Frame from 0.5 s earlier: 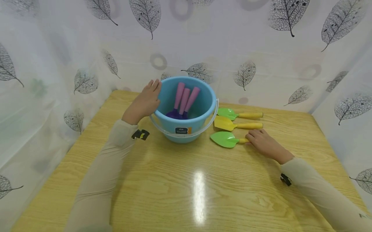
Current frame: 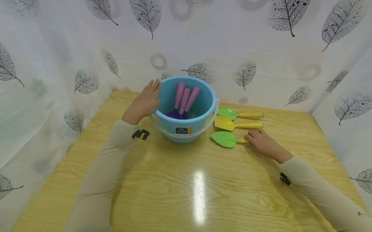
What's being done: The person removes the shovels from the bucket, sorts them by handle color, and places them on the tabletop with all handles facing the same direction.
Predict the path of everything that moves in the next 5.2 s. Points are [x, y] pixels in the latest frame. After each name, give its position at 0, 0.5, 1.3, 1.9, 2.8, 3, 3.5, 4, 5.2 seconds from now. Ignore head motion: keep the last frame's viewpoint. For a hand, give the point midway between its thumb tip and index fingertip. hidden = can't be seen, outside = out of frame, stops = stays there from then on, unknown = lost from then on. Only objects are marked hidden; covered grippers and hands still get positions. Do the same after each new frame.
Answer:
right hand: [247, 144] [246, 144] [246, 144] [246, 143] [249, 129] [251, 123] [249, 112] [238, 101] [192, 97]

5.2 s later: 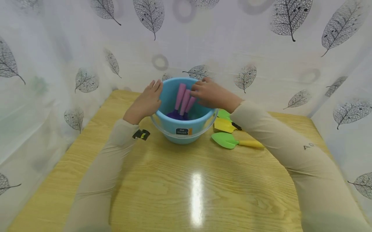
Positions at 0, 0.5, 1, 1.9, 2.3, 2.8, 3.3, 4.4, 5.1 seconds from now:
purple shovel with pink handle: [188, 110] [188, 110] [188, 111] [190, 114] [191, 112] [191, 112] [194, 109] [201, 106] [192, 104]
right hand: [193, 99] [191, 101] [193, 102] [194, 105] [193, 102] [194, 109] [196, 102] [203, 98] [197, 95]

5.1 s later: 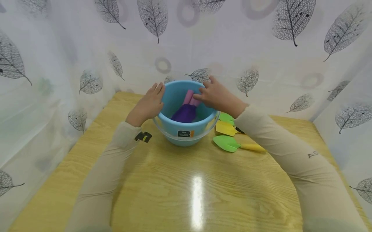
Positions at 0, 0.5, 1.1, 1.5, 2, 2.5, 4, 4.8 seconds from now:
purple shovel with pink handle: [194, 106] [192, 103] [193, 103] [196, 98] [202, 95] [212, 90] [268, 103] [283, 117]
right hand: [199, 97] [199, 95] [202, 98] [208, 95] [214, 91] [224, 88] [279, 104] [293, 118]

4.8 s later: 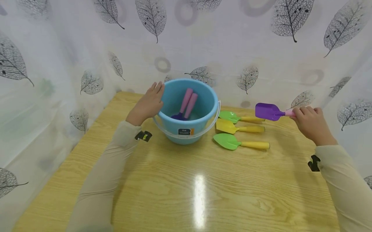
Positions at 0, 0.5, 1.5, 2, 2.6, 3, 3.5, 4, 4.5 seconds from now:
purple shovel with pink handle: [283, 113] [288, 120] [296, 125] [297, 127] [296, 130] [295, 130] [294, 130] stops
right hand: [293, 114] [300, 123] [305, 130] [307, 132] [306, 133] [305, 134] [303, 135] [301, 134] [299, 135]

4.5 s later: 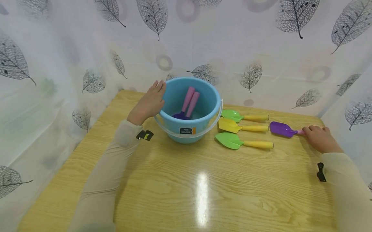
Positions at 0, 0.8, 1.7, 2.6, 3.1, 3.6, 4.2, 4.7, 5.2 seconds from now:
purple shovel with pink handle: [296, 132] [295, 132] [289, 136] stops
right hand: [304, 134] [302, 134] [307, 127] [259, 79] [215, 86] [193, 96] [190, 104] [188, 111] [186, 114]

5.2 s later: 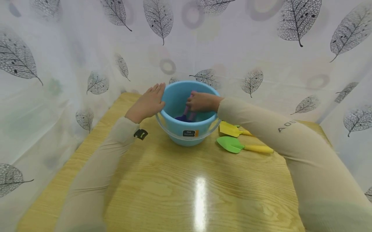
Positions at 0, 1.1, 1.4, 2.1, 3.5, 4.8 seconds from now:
purple shovel with pink handle: [191, 117] [190, 114] [191, 114] [192, 113] [196, 102] [220, 98]
right hand: [189, 117] [193, 106] [194, 106] [193, 104] [201, 97] [229, 97]

